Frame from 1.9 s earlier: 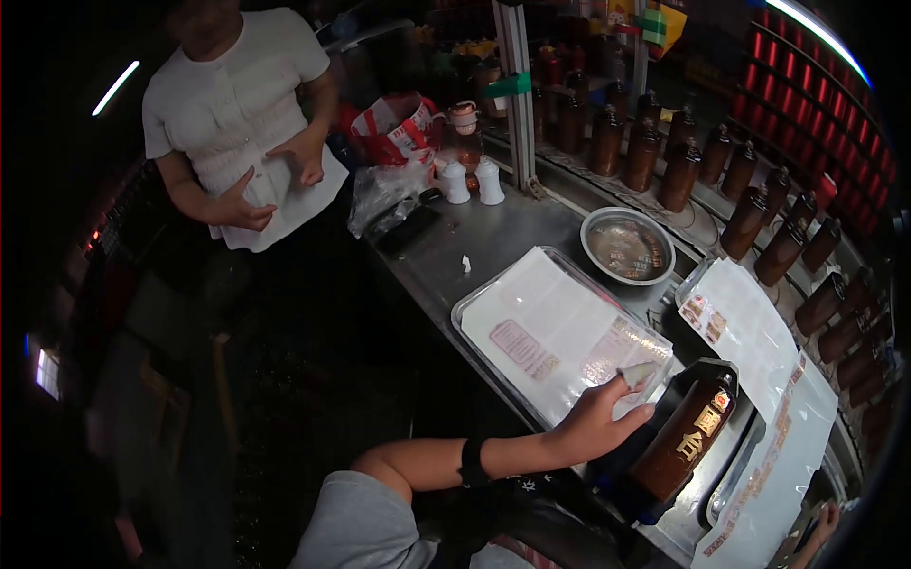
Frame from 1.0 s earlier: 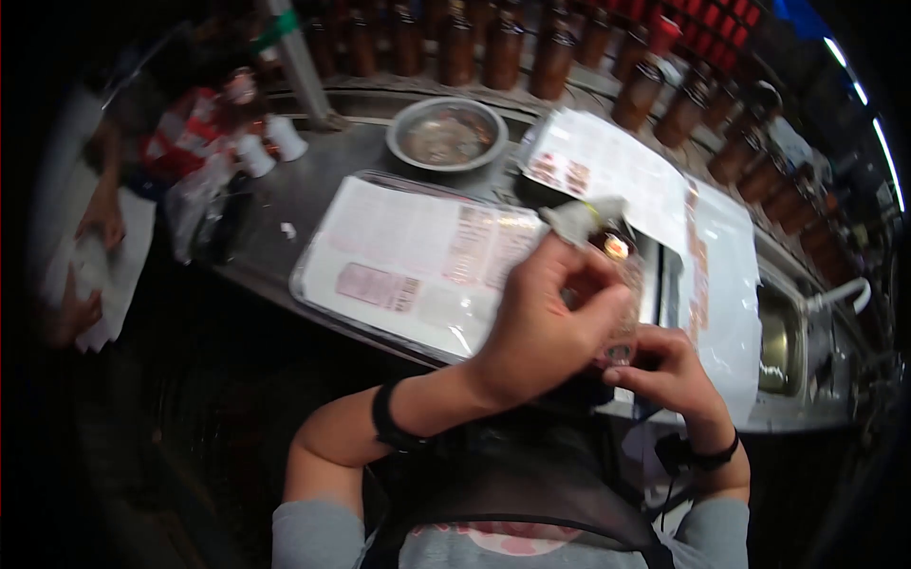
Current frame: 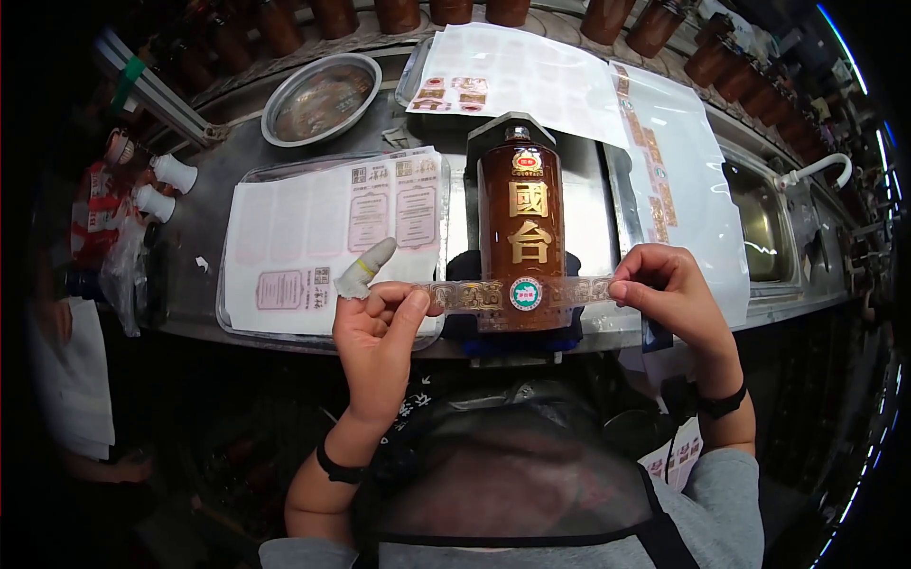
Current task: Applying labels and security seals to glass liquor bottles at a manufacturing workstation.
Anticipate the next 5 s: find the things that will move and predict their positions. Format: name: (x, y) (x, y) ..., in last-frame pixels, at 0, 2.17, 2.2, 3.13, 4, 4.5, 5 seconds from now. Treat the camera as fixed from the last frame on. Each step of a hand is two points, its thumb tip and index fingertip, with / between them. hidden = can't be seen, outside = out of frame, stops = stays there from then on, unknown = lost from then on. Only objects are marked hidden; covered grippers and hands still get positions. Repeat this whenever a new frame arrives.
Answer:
left hand: (420, 294)/(390, 245) (506, 290)/(472, 218) (507, 291)/(472, 218) (509, 288)/(471, 215) (500, 280)/(474, 215) (502, 284)/(473, 217) (508, 290)/(471, 217)
right hand: (613, 292)/(620, 291) (557, 285)/(565, 250) (557, 285)/(565, 250) (559, 277)/(563, 249) (559, 288)/(565, 249) (562, 287)/(565, 251) (560, 281)/(561, 250)

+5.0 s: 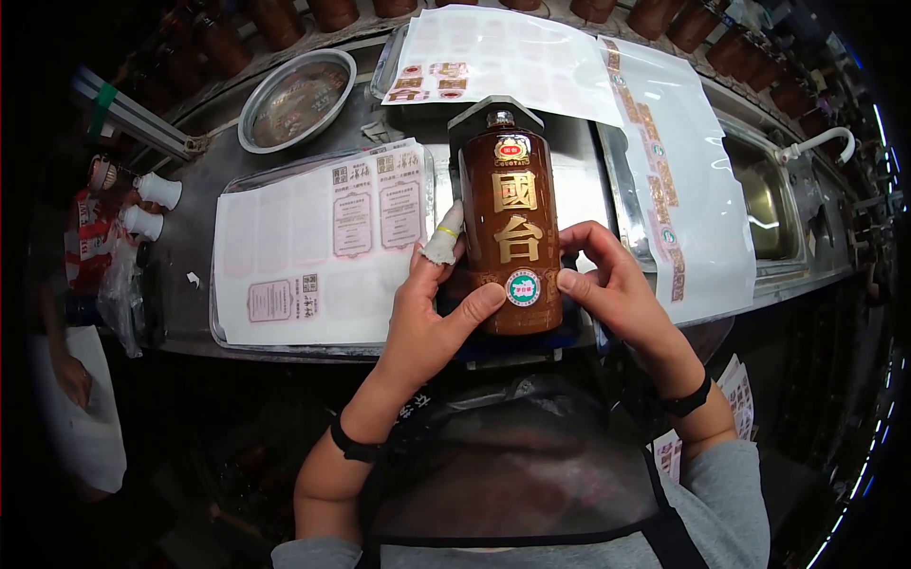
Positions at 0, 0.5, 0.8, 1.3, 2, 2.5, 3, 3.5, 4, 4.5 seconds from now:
dark blue squeegee: hidden hidden hidden hidden (578, 270) (585, 326) (590, 280) (518, 333) (619, 316) (582, 315)
left hand: (500, 292)/(458, 213) (501, 289)/(458, 213) (503, 292)/(458, 212) (505, 299)/(457, 214) (511, 312)/(461, 217) (501, 321)/(459, 224) (503, 315)/(462, 224) (471, 326)/(451, 256) (525, 366)/(533, 316) unknown
right hand: (556, 277)/(556, 243) (554, 285)/(558, 244) (556, 285)/(557, 244) (569, 269)/(569, 241) (563, 264)/(565, 231) (567, 332)/(569, 308) (583, 273)/(596, 253) (537, 368)/(518, 360) (617, 310)/(629, 296) (580, 296)/(591, 280)

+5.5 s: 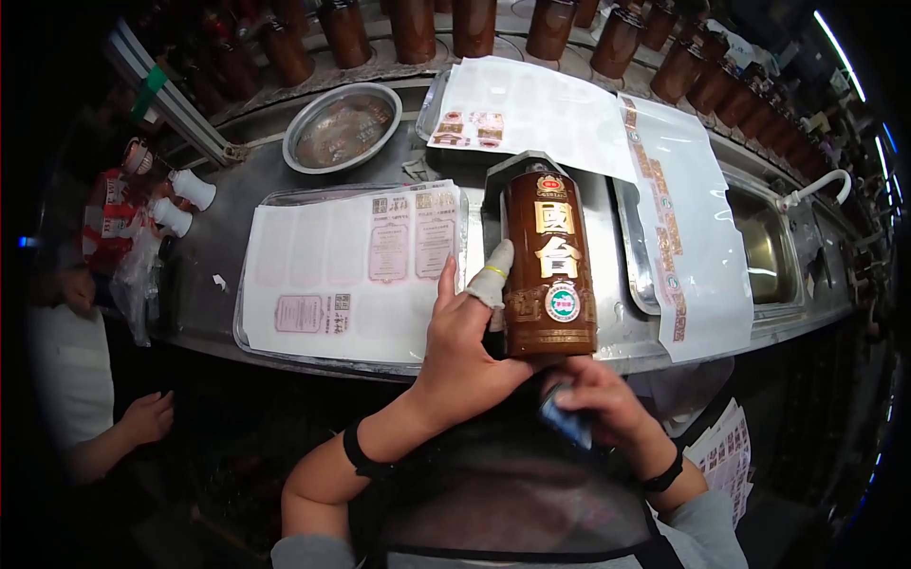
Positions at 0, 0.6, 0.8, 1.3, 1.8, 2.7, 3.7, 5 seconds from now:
gold decal strip with round green seal: (561, 302) (551, 313) (554, 310) (544, 319) (546, 319) (549, 318) (563, 311) (537, 317)
dark blue squeegee: (567, 415) (619, 363) (602, 375) (593, 385) (589, 387) (599, 345) (529, 326) (577, 322)
left hand: (550, 357)/(512, 251) (557, 324)/(506, 257) (552, 323)/(503, 254) (516, 317)/(486, 262) (525, 322)/(496, 262) (528, 323)/(499, 258) (496, 302)/(497, 262) (493, 371)/(485, 287)
right hand: (563, 404)/(541, 377) (623, 355)/(610, 332) (585, 377)/(589, 312) (578, 386)/(586, 315) (572, 389)/(580, 318) (584, 337)/(595, 319) (543, 359)/(520, 331) (570, 325)/(561, 300)

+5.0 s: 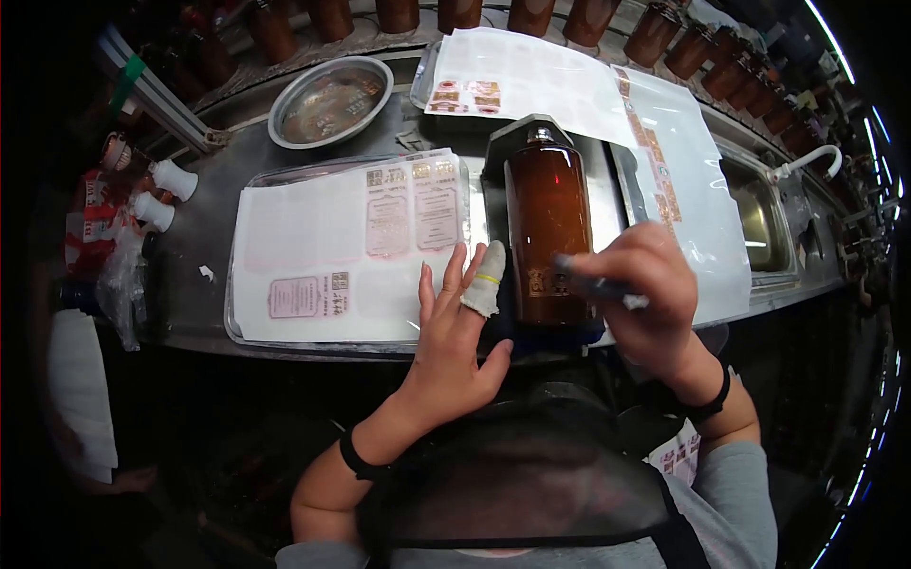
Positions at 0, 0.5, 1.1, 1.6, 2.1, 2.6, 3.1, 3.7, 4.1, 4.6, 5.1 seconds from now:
gold decal strip with round green seal: (549, 283) (570, 280) (564, 282) (566, 281) (567, 281) (546, 287) (553, 290) (547, 289) stops
dark blue squeegee: (598, 283) (634, 309) (619, 319) (619, 319) (626, 278) (618, 292) (602, 329) (610, 325) (558, 287) (628, 297) (613, 286)
left hand: (505, 343)/(495, 254) (553, 322)/(541, 230) (523, 354)/(526, 303) (522, 358)/(525, 311) (542, 338)/(520, 245) (541, 329)/(491, 222) (544, 287)/(491, 226) (548, 321)/(483, 229) (546, 318)/(500, 229) (538, 316)/(485, 224) (540, 316)/(488, 222)
right hand: (588, 288)/(582, 260) (616, 315)/(629, 301) (603, 323)/(621, 309) (605, 323)/(622, 309) (615, 258)/(626, 253) (628, 269)/(624, 265) (580, 287)/(581, 278) (599, 272)/(594, 270) (549, 292)/(562, 266) (625, 284)/(634, 277) (613, 264)/(623, 254)

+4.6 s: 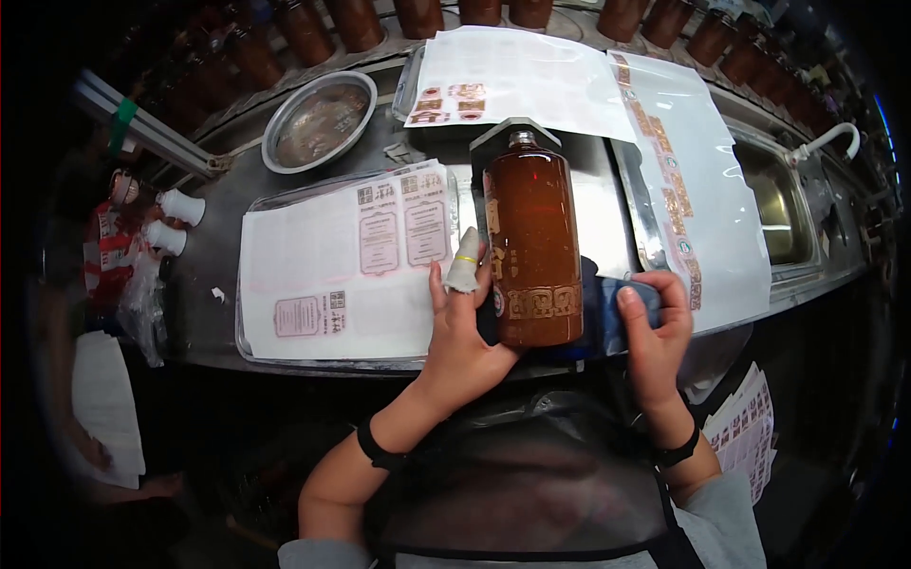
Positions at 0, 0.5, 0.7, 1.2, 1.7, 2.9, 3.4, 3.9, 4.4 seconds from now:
gold decal strip with round green seal: (537, 302) (532, 302) (530, 301) (536, 301) hidden (560, 295) (565, 292) (562, 296) (542, 296)
dark blue squeegee: (626, 309) (608, 299) (608, 308) (612, 324) (633, 315) (609, 349) (599, 352) (616, 348) (621, 348)
left hand: (531, 330)/(469, 240) (534, 330)/(473, 236) (541, 333)/(477, 234) (524, 368)/(528, 318) (562, 330)/(559, 325) (517, 346)/(537, 295) (513, 344)/(506, 279) (520, 347)/(529, 293) (519, 357)/(534, 322)
right hand: (623, 295)/(634, 285) (606, 275)/(619, 262) (593, 312)/(611, 297) (596, 330)/(617, 316) (629, 309)/(642, 295) (595, 347)/(614, 335) (579, 359)/(589, 351) (587, 358)/(601, 345) (599, 346)/(615, 329)

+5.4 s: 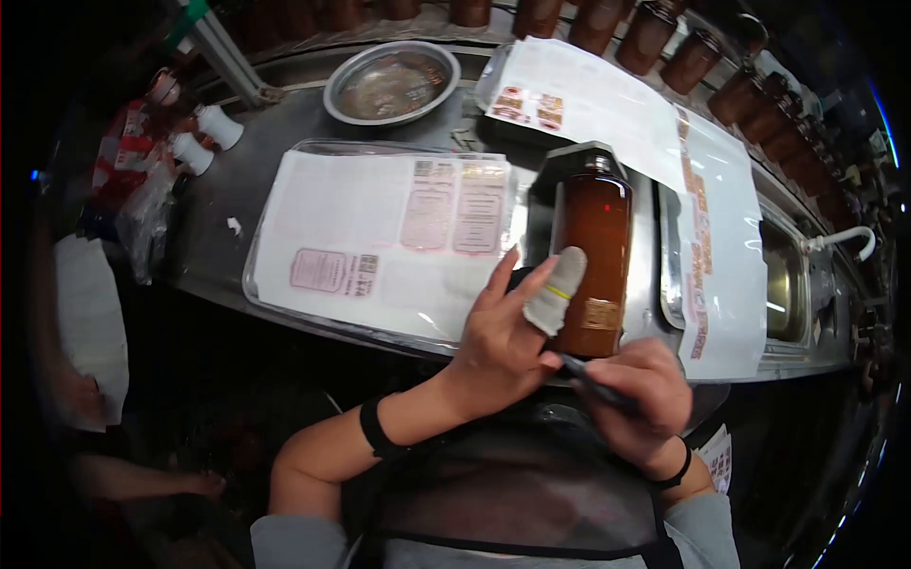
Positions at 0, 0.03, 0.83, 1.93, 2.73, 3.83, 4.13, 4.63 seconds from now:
gold decal strip with round green seal: (601, 314) (603, 314) (559, 312) stops
dark blue squeegee: (591, 380) (620, 374) (678, 334) (664, 328) (664, 326) (668, 324) (669, 324) (660, 325)
pink-bordered label decal with QR code: (333, 272) (333, 272) (333, 272) (336, 279) (349, 255) (355, 210) (351, 209) (347, 193)
left hand: (554, 347)/(567, 270) (556, 351)/(573, 273) (469, 234)/(449, 183) (363, 267)/(347, 201) (364, 225)/(343, 163) (351, 189)/(339, 159) (347, 182)/(339, 155) (333, 156)/(335, 143)
right hand: (599, 364)/(615, 350) (598, 370)/(617, 358) (677, 329)/(690, 322) (666, 318)/(679, 311) (667, 314)/(680, 309) (670, 313)/(684, 310) (670, 311)/(683, 309) (674, 311)/(671, 295)

